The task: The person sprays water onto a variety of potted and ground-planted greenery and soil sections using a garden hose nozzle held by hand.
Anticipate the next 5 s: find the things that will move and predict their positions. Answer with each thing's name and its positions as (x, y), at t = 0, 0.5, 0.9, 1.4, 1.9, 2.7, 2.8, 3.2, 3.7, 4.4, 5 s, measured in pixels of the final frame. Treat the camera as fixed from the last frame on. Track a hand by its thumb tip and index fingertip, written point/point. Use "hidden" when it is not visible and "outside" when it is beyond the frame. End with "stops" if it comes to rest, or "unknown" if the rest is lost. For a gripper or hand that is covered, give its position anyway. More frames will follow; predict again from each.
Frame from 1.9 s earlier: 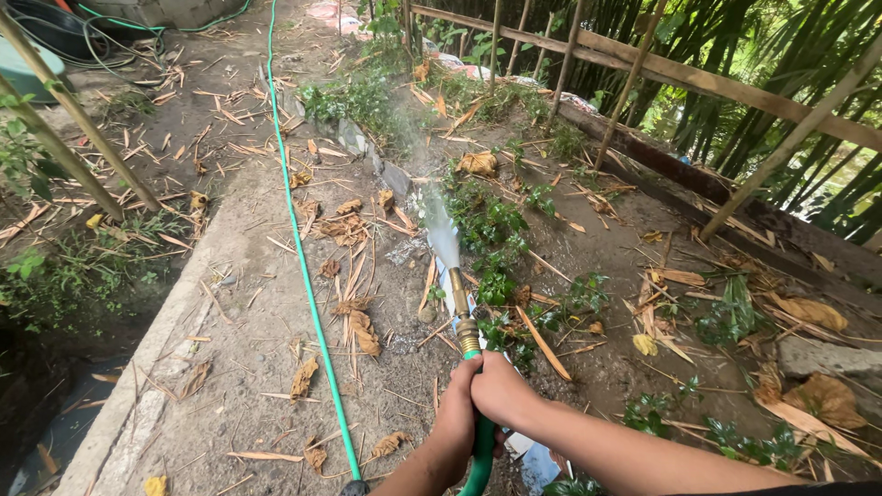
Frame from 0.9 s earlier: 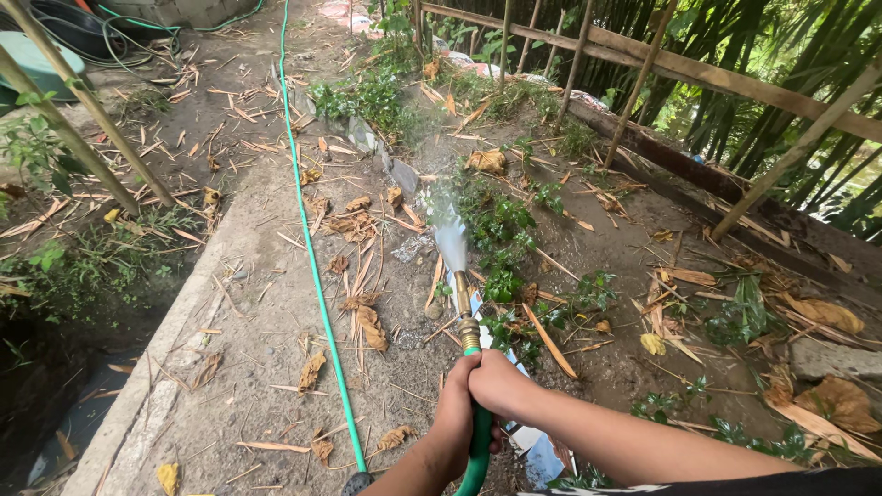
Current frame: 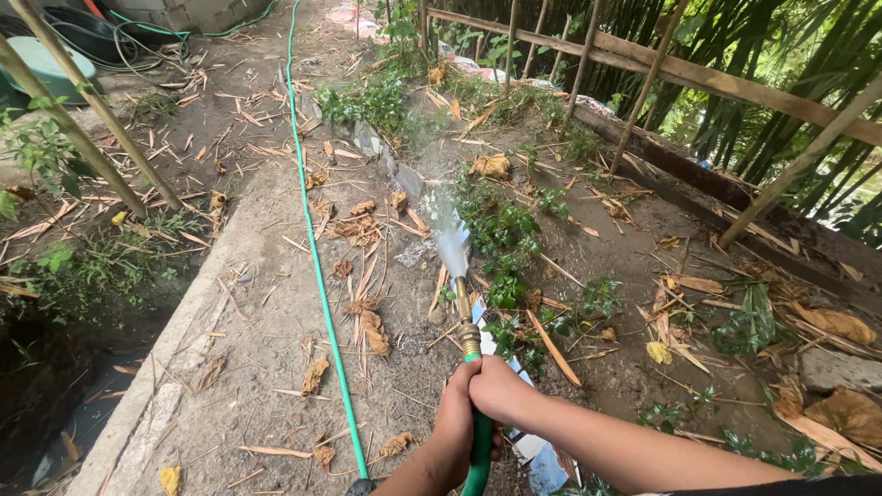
green garden hose with brass nozzle: (473, 350) (473, 346) (465, 335) (397, 249) (347, 196) (349, 32) (346, 35) (332, 28) (347, 45) (314, 37) (274, 37)
left hand: (476, 360)/(496, 404) (477, 354)/(499, 398) (469, 340)/(492, 382) (397, 250)/(412, 282) (348, 201)/(363, 224) (351, 31)/(361, 51) (345, 27)/(350, 49) (320, 24)/(353, 58) (315, 27)/(343, 43) (313, 40)/(321, 51) (274, 36)/(285, 49)
right hand: (472, 378)/(463, 386) (474, 375)/(467, 385) (469, 367)/(460, 379) (382, 270)/(388, 285) (331, 202)/(335, 220) (346, 42)/(347, 54) (346, 48)/(345, 57) (333, 24)/(324, 29) (351, 42)/(343, 42) (313, 36)/(305, 46) (274, 40)/(271, 45)

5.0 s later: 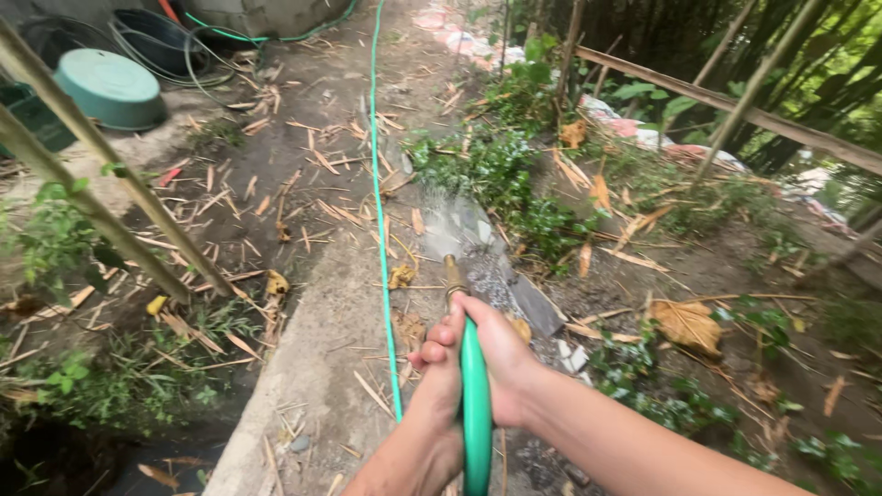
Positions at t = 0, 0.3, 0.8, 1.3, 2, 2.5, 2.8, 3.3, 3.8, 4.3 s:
green garden hose with brass nozzle: (460, 299) (441, 298) (447, 309) (449, 330) (535, 393) (457, 358) (423, 354) (418, 354) (430, 350) (447, 351)
left hand: (467, 311)/(480, 322) (437, 318)/(458, 333) (432, 318)/(464, 340) (437, 348)/(459, 362) (510, 402)/(526, 427) (443, 376)/(466, 388) (408, 372)/(431, 385) (408, 388)/(452, 408) (416, 382)/(468, 409) (432, 385)/(467, 403)
right hand: (455, 295)/(456, 333) (438, 287)/(436, 337) (444, 300)/(434, 342) (444, 325)/(433, 367) (543, 382)/(505, 412) (461, 351)/(435, 398) (424, 350)/(402, 401) (426, 354)/(390, 396) (436, 348)/(401, 393) (452, 351)/(416, 393)

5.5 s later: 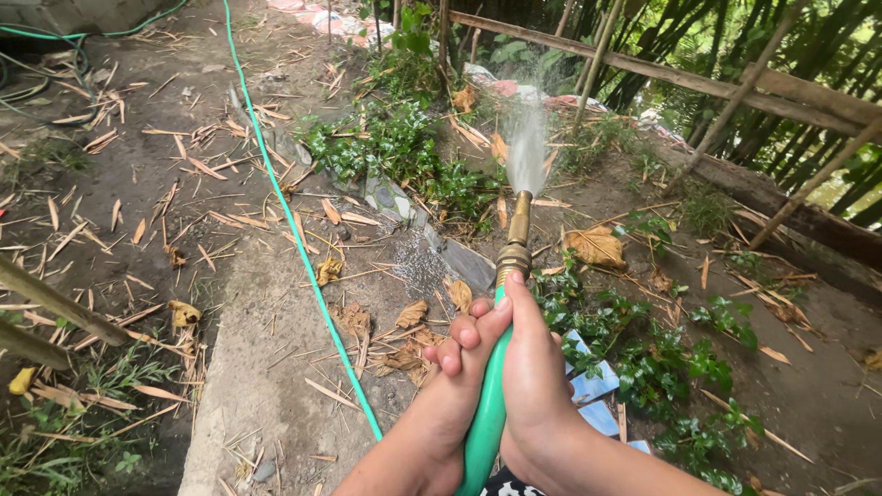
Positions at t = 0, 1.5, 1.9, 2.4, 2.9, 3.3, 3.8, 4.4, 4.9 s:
green garden hose with brass nozzle: (509, 277) (419, 275) (406, 278) (388, 283) (385, 287) (382, 291) (376, 294) (375, 300) (383, 298)
left hand: (497, 301)/(507, 319) (404, 300)/(442, 317) (396, 305)/(438, 313) (380, 312)/(430, 318) (380, 319)/(422, 319) (377, 320)/(422, 321) (373, 323)/(424, 327) (366, 327)/(414, 328) (376, 326)/(417, 330)
right hand: (518, 267)/(483, 316) (413, 276)/(405, 325) (401, 276)/(393, 321) (382, 284)/(379, 328) (383, 288)/(379, 336) (381, 293)/(376, 340) (373, 296)/(371, 346) (371, 301)/(368, 349) (385, 294)/(376, 348)

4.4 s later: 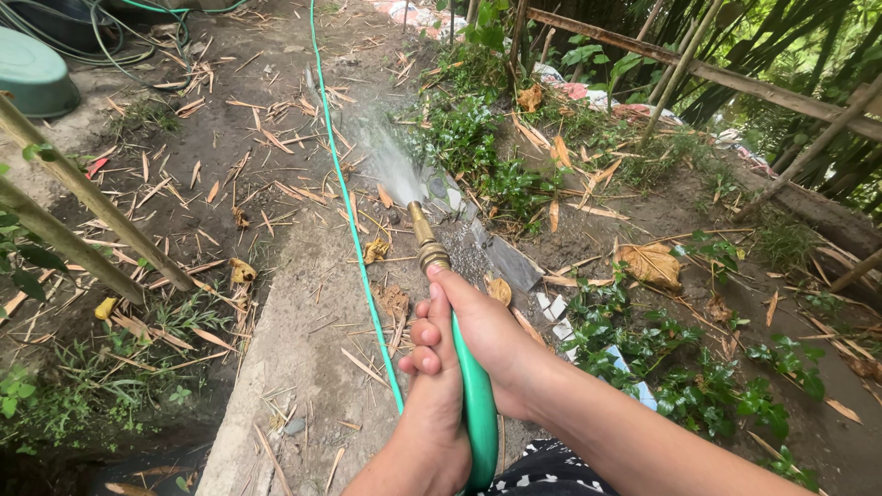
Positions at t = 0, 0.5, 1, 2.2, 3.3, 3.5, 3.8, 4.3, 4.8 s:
green garden hose with brass nozzle: (437, 269) (444, 267) (440, 269) (436, 270) (474, 262) (492, 259) (519, 259) (535, 261) (535, 262)
left hand: (427, 292)/(468, 302) (435, 292)/(471, 305) (430, 288)/(465, 302) (431, 291)/(459, 300) (464, 281)/(483, 298) (484, 280)/(503, 298) (505, 274)/(521, 291) (523, 275)/(539, 295) (523, 279)/(540, 299)
right hand: (433, 268)/(425, 312) (448, 264)/(432, 313) (459, 263)/(430, 310) (456, 261)/(426, 306) (492, 257)/(459, 297) (511, 253)/(478, 294) (535, 256)/(502, 291) (553, 258)/(519, 291) (557, 258)/(521, 293)

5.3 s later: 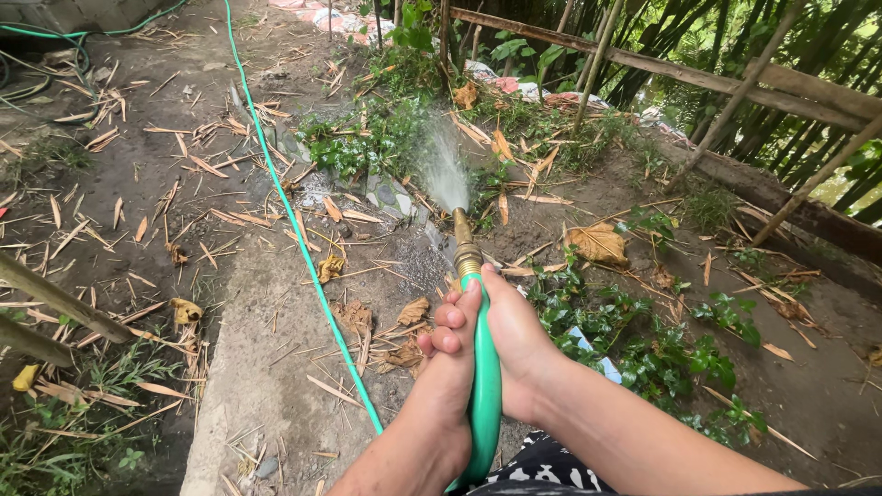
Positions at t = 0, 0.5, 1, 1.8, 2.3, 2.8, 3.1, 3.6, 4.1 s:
green garden hose with brass nozzle: (470, 270) (480, 274) (500, 275) (637, 255) (678, 243) (670, 242) (677, 249) (681, 254) (677, 258)
left hand: (461, 291)/(481, 308) (470, 294)/(493, 315) (485, 291)/(510, 315) (622, 269)/(632, 299) (673, 259)/(677, 282) (666, 262)/(671, 283) (677, 269)/(681, 293) (685, 269)/(687, 298) (677, 276)/(681, 300)
right hand: (487, 265)/(456, 302) (497, 271)/(468, 307) (521, 272)/(489, 313) (662, 254)/(618, 284) (698, 238)/(663, 273) (692, 239)/(656, 274) (700, 246)/(664, 281) (704, 251)/(670, 289) (698, 253)/(664, 290)

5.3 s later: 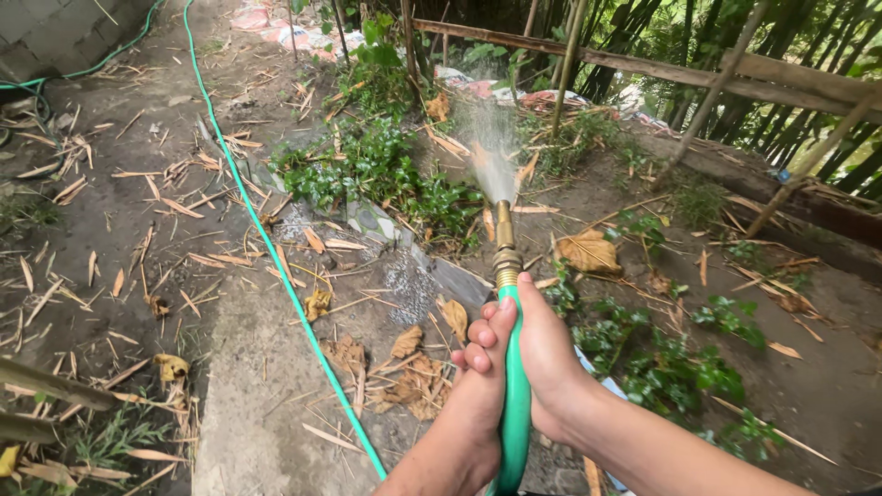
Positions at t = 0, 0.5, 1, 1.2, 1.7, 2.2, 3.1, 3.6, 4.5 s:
green garden hose with brass nozzle: (507, 280) (427, 232) (423, 224) (421, 226) (405, 231) (372, 237) (370, 229) (395, 212) (373, 238)
left hand: (500, 302)/(522, 315) (417, 249)/(440, 272) (414, 239)/(437, 263) (412, 243)/(436, 269) (394, 247)/(418, 273) (368, 256)/(391, 274) (377, 256)/(392, 280) (386, 273)/(406, 277) (391, 227)/(402, 265)
right hand: (527, 275)/(494, 318) (441, 226)/(406, 256) (441, 221)/(408, 251) (439, 224)/(406, 253) (419, 224)/(390, 259) (386, 230)/(361, 266) (383, 220)/(362, 259) (415, 198)/(399, 243) (393, 229)/(361, 277)

